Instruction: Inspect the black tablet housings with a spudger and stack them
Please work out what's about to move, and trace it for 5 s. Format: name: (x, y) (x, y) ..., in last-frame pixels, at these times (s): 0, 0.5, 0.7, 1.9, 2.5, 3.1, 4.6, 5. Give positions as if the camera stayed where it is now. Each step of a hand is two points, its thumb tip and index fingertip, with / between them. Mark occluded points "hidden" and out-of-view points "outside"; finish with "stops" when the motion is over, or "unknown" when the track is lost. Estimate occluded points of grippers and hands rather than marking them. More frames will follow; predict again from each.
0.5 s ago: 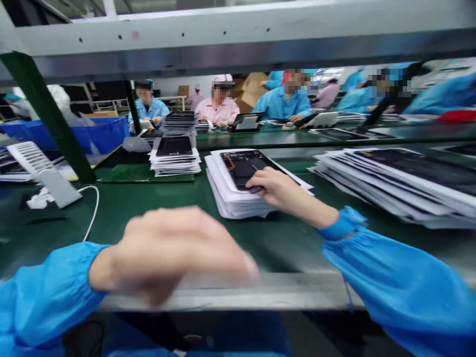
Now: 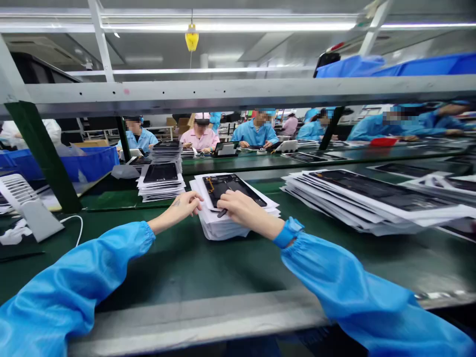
black tablet housing on white sheet: (234, 190) (221, 192) (178, 232) (163, 267) (166, 266) (166, 267) (158, 265) (156, 269)
black spudger: (223, 212) (246, 209) (319, 287) (182, 348) (158, 348) (158, 343) hidden hidden
left hand: (200, 201)/(202, 203) (211, 188)/(210, 190) (158, 234)/(160, 226) (141, 314)/(141, 324) (135, 306)/(139, 308) (138, 308)/(141, 311) (124, 321)/(140, 300) (137, 339)/(149, 289)
right hand: (227, 208)/(222, 214) (241, 201)/(230, 206) (306, 269)/(262, 269) (169, 336)/(152, 330) (160, 318)/(145, 330) (153, 317)/(145, 316) (152, 319)/(148, 315) (163, 318)/(140, 311)

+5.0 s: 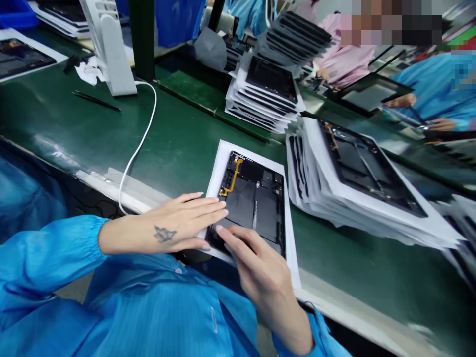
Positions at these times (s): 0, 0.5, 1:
right hand: (235, 246)/(216, 229) (229, 247)/(211, 233) (216, 245)/(215, 247)

